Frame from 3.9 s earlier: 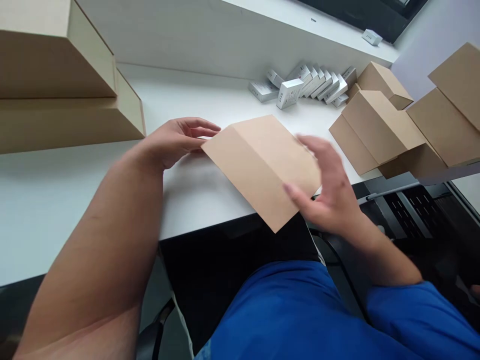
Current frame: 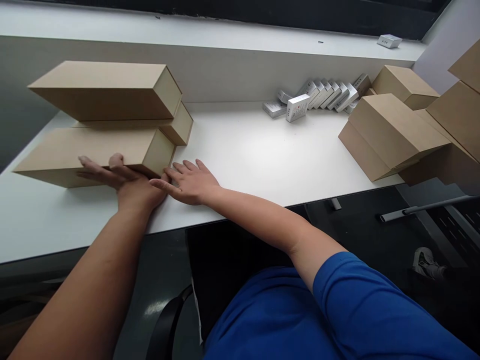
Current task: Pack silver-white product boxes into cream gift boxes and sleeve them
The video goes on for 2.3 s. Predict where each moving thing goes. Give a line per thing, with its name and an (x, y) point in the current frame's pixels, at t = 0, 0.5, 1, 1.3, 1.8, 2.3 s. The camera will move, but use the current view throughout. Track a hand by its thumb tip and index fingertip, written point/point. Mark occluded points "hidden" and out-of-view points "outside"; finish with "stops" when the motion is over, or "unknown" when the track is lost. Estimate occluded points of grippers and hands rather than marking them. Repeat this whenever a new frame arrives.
cream gift box with flip lid: (96, 155) (122, 133) (125, 127) (128, 130) stops
left hand: (171, 173)/(120, 158) (184, 156)/(146, 138) (196, 164)/(142, 134) (198, 163)/(162, 150) (233, 172)/(213, 161) (233, 172)/(215, 160)
right hand: (145, 183)/(161, 172) (151, 183)/(180, 157) (184, 217)/(186, 185) (323, 181)/(320, 162) unknown

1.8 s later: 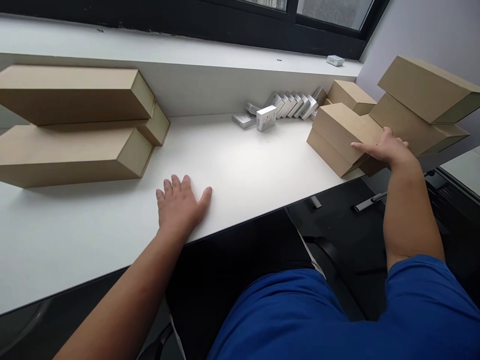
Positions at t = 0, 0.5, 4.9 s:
cream gift box with flip lid: (348, 131) (345, 131) (200, 202)
silver-white product box: (266, 118) (266, 118) (271, 102)
left hand: (209, 186)/(185, 178) (208, 187)/(187, 177) (239, 123)/(224, 107)

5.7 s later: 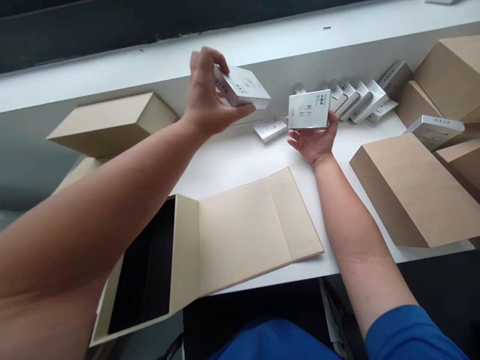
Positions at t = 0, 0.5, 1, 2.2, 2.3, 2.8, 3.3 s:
silver-white product box: (309, 110) (312, 132) hidden (168, 295) (183, 260) (153, 312) outside
silver-white product box: (241, 87) (93, 219) hidden outside outside outside hidden
left hand: (260, 108)/(232, 71) (31, 164)/(145, 182) unknown
right hand: (332, 106)/(297, 106) (322, 135)/(301, 131) unknown

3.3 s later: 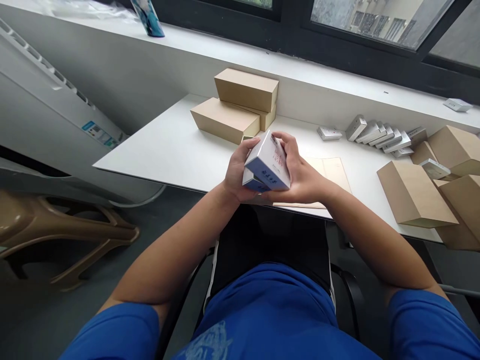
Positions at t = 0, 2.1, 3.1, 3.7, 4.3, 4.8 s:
cream gift box with flip lid: (300, 182) (278, 173) (272, 177) stops
silver-white product box: (255, 181) (269, 183) stops
silver-white product box: (269, 162) (254, 179) stops
silver-white product box: (356, 127) (356, 127) (342, 116) (350, 123) (353, 131) (332, 126)
left hand: (262, 135)/(278, 146) (244, 168)/(243, 152) (243, 171)/(239, 153) (241, 166)/(239, 154) stops
right hand: (260, 203)/(265, 128) (343, 143)/(356, 143) (338, 123)/(341, 115) (349, 132)/(354, 125) (360, 132)/(364, 128) (327, 129)/(339, 129)

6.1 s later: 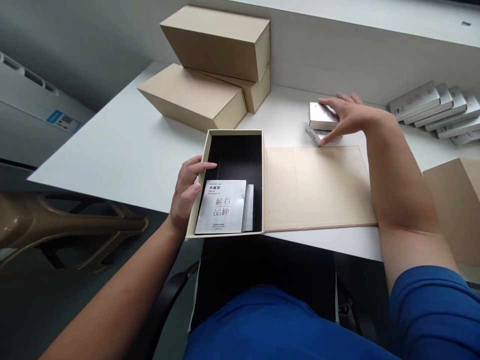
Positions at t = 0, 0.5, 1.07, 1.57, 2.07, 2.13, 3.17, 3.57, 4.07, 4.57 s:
cream gift box with flip lid: (264, 185) (268, 183) (302, 177) (319, 239) (306, 184) (306, 182) (320, 176) stops
silver-white product box: (323, 115) (320, 114) (376, 74) (298, 203) (249, 154) (251, 152) (304, 159) (296, 168) (290, 182) (287, 188)
silver-white product box: (316, 135) (319, 130) (430, 17) hidden hidden hidden hidden hidden hidden hidden
left hand: (200, 182)/(213, 167) (206, 181)/(220, 164) (316, 242)/(286, 190) (308, 225)/(356, 102) (264, 161)/(250, 117) (266, 162)/(252, 117) (315, 181)/(294, 138) (304, 173)/(289, 145) (302, 180)/(303, 172) (302, 182)/(301, 183)
right hand: (322, 139)/(321, 105) (311, 114)/(324, 108) (390, 77)/(362, 77) (333, 146)/(275, 160) (315, 171)/(287, 141) (300, 180)/(281, 161) (372, 155)/(355, 155) (395, 154)/(370, 154) (371, 156)/(344, 163) (362, 157)/(345, 163)

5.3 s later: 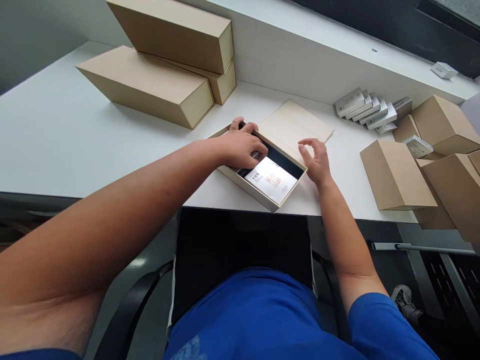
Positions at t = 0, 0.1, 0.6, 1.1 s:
silver-white product box: (244, 165) (243, 165) (223, 146) hidden
left hand: (258, 160)/(255, 165) (256, 161)/(257, 165) (257, 167)/(257, 169) (261, 170)/(261, 171)
right hand: (300, 146)/(298, 147) (310, 142)/(310, 141) (324, 129)/(332, 126) (310, 125)/(315, 119)

